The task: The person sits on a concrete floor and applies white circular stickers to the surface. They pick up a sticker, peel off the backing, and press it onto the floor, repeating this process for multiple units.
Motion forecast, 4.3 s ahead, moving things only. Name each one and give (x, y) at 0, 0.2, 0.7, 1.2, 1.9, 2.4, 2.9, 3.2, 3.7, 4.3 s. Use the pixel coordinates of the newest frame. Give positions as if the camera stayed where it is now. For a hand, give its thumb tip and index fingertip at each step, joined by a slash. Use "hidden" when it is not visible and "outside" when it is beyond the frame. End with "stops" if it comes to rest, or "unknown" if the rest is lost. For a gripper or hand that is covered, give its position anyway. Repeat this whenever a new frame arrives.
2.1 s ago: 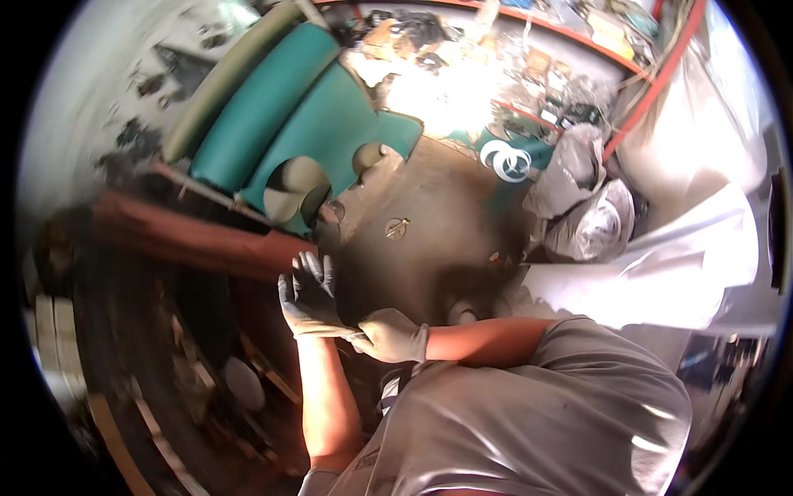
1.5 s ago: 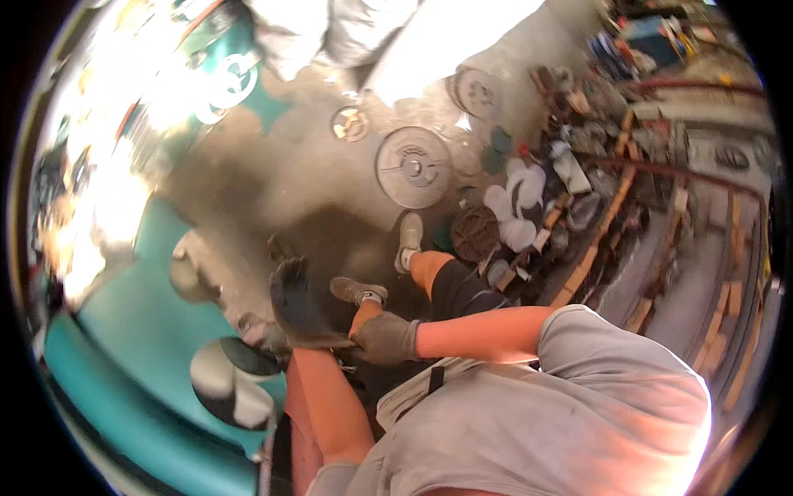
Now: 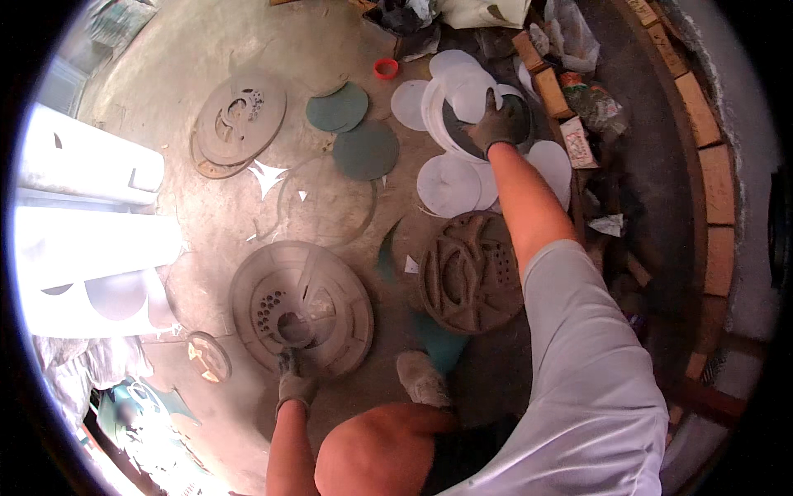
white circular sheet: (472, 95) (472, 95) (477, 88) (318, 246) outside outside outside outside outside outside
white circular sheet: hidden hidden hidden hidden (302, 415) hidden outside outside (287, 465) outside
left hand: (317, 375)/(291, 353) (313, 380)/(290, 351) (315, 379)/(294, 351) (308, 342)/(296, 340) outside outside outside outside outside outside
right hand: (463, 129)/(494, 90) (460, 121)/(496, 90) (494, 105)/(500, 102) (363, 219)/(364, 228) (267, 446)/(291, 436) outside outside/(221, 493) unknown

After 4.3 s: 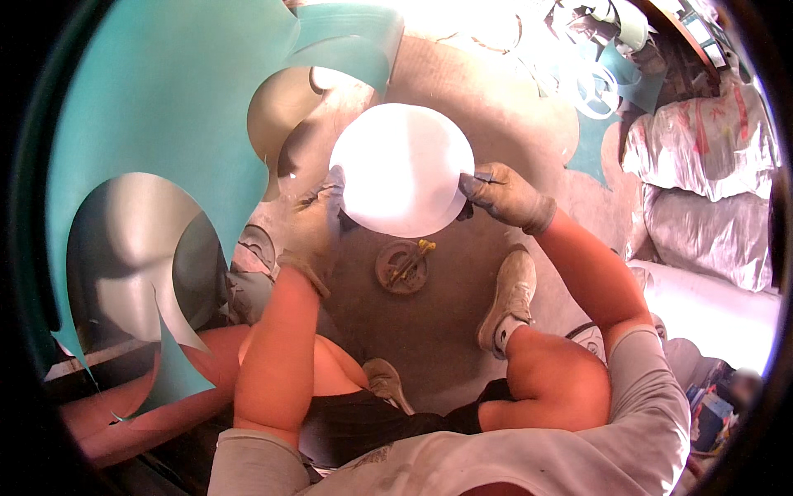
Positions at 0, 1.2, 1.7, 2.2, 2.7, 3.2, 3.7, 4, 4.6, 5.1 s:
white circular sheet: (401, 170) (311, 170) (315, 181) (286, 201) (277, 220) (398, 244) (409, 230) stops
white circular sheet: (404, 172) (524, 183) stops
small round brown metal template: (401, 267) (401, 267) (399, 268) (388, 296) (436, 307) (479, 243) (421, 241) (414, 236) (413, 235) (406, 234)
yellow and black utility knife: (410, 262) (410, 245) (483, 201) stops
left hand: (337, 166)/(355, 183) (283, 218)/(257, 190) (277, 212)/(268, 197) (240, 231)/(249, 220) (234, 251)/(240, 243) (368, 237)/(375, 241) (374, 249)/(372, 249) (395, 225)/(388, 243) (396, 224)/(390, 235) (387, 225)/(372, 235)
right hand: (460, 177)/(453, 199) (441, 238)/(433, 230) (408, 252)/(398, 237) (398, 313)/(393, 301) (456, 315)/(448, 306) (492, 245)/(490, 238) (437, 230)/(427, 234) (432, 231)/(438, 241) (482, 211)/(470, 225) (488, 204)/(485, 203)

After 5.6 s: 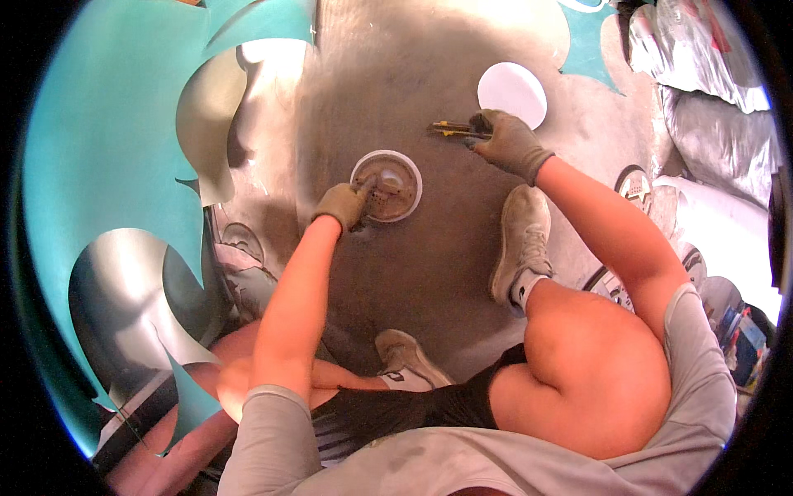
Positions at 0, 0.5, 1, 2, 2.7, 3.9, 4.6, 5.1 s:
yellow and black utility knife: (462, 129) (458, 138) (394, 126) (363, 170) hidden (388, 158) (403, 160) (414, 175)
left hand: (372, 180)/(360, 200) (392, 168)/(399, 177) (403, 181)/(397, 184) (406, 166)/(396, 167) (396, 169)/(385, 175) (406, 177)/(400, 182) (405, 186)/(398, 184) (396, 182)/(391, 185)
right hand: (476, 139)/(475, 120) (475, 143)/(470, 129) (389, 128)/(388, 126) (357, 167)/(367, 160) (353, 177)/(363, 169) (391, 155)/(399, 156) (406, 161)/(415, 168) (418, 173)/(421, 184)

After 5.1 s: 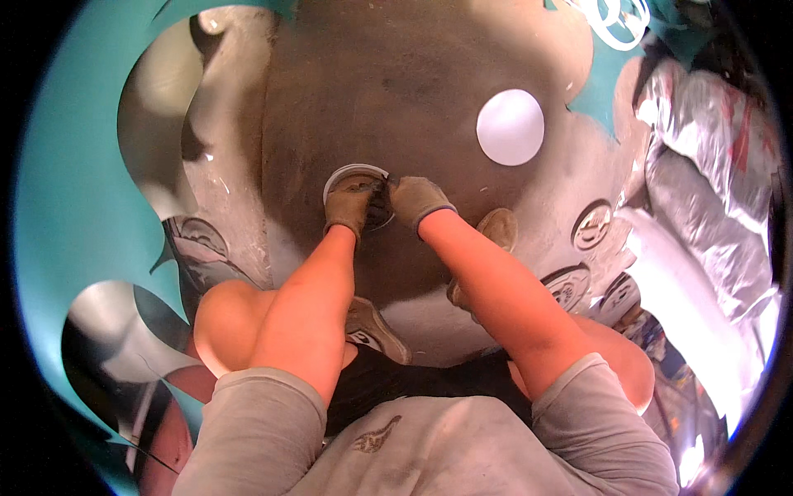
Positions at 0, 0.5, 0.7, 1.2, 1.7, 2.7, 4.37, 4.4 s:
yellow and black utility knife: (393, 184) (396, 199) (396, 205) (391, 223) (378, 230) (352, 238) (273, 180) (278, 189)
left hand: (373, 187)/(365, 184) (359, 187)/(350, 178) (361, 181)/(355, 181) (357, 181)/(356, 180) (366, 181)/(363, 180) (363, 181)/(362, 187) (384, 182)/(370, 181) (385, 178)/(369, 176)
right hand: (401, 189)/(400, 195) (395, 210)/(395, 213) (392, 207)/(392, 217) (389, 221)/(387, 231) (378, 226)/(366, 241) (349, 231)/(332, 234) (274, 186)/(281, 178) (275, 191)/(283, 183)

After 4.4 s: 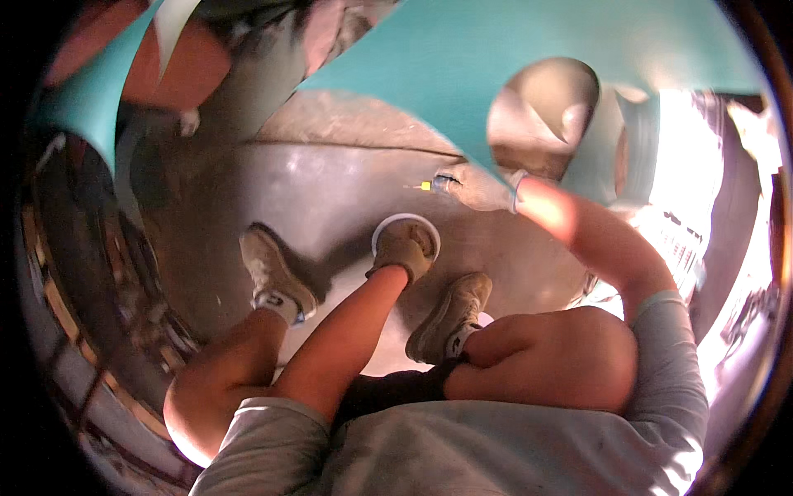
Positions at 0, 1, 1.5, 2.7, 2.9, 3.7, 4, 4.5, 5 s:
yellow and black utility knife: (439, 185) hidden hidden (418, 211) (364, 240) (397, 221) (408, 214) (448, 242) (470, 231)
left hand: (427, 254)/(415, 230) (436, 229)/(420, 219) (432, 229)/(418, 216) (432, 238)/(421, 231) (428, 230)/(415, 219) (430, 226)/(420, 216) (436, 230)/(426, 227) (433, 243)/(420, 231) (427, 247)/(420, 244)
right hand: (443, 188)/(440, 184) (373, 242)/(376, 238) (390, 221)/(393, 215) (416, 207)/(417, 193) (365, 236)/(362, 226) (391, 219)/(396, 215) (410, 213)/(415, 205) (450, 243)/(454, 247) (474, 239)/(467, 233)

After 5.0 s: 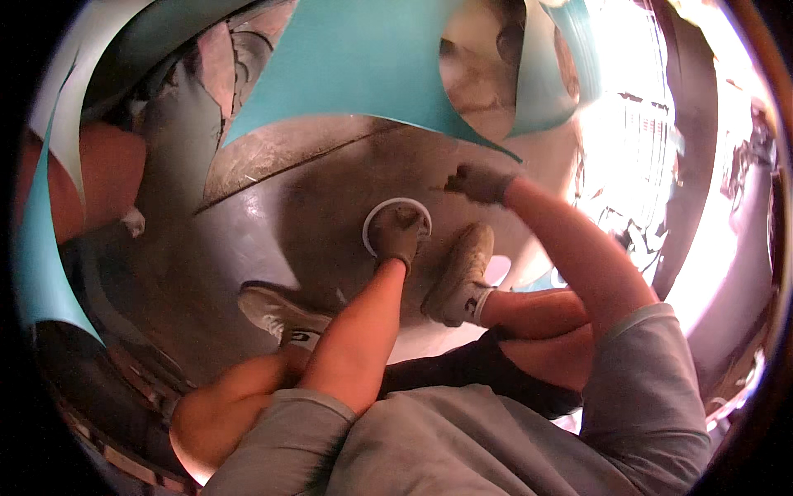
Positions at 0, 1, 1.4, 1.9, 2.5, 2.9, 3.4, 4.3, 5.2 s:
yellow and black utility knife: (450, 188) (428, 192) (435, 216) (388, 251) (330, 229) (467, 297) (431, 232) (437, 232) (410, 248)
left hand: (416, 220)/(408, 219) (416, 224)/(394, 205) (406, 215)/(391, 198) (407, 214)/(391, 203) (404, 214)/(387, 199) (412, 213)/(394, 206) (400, 213)/(387, 195) (409, 204)/(399, 177) (351, 198)/(345, 209)
right hand: (457, 195)/(447, 192) (431, 197)/(436, 193) (437, 218)/(435, 222) (384, 256)/(381, 256) (315, 242)/(321, 237) (465, 306)/(465, 295) (435, 236)/(431, 232) (427, 242)/(432, 234) (395, 257)/(389, 250)

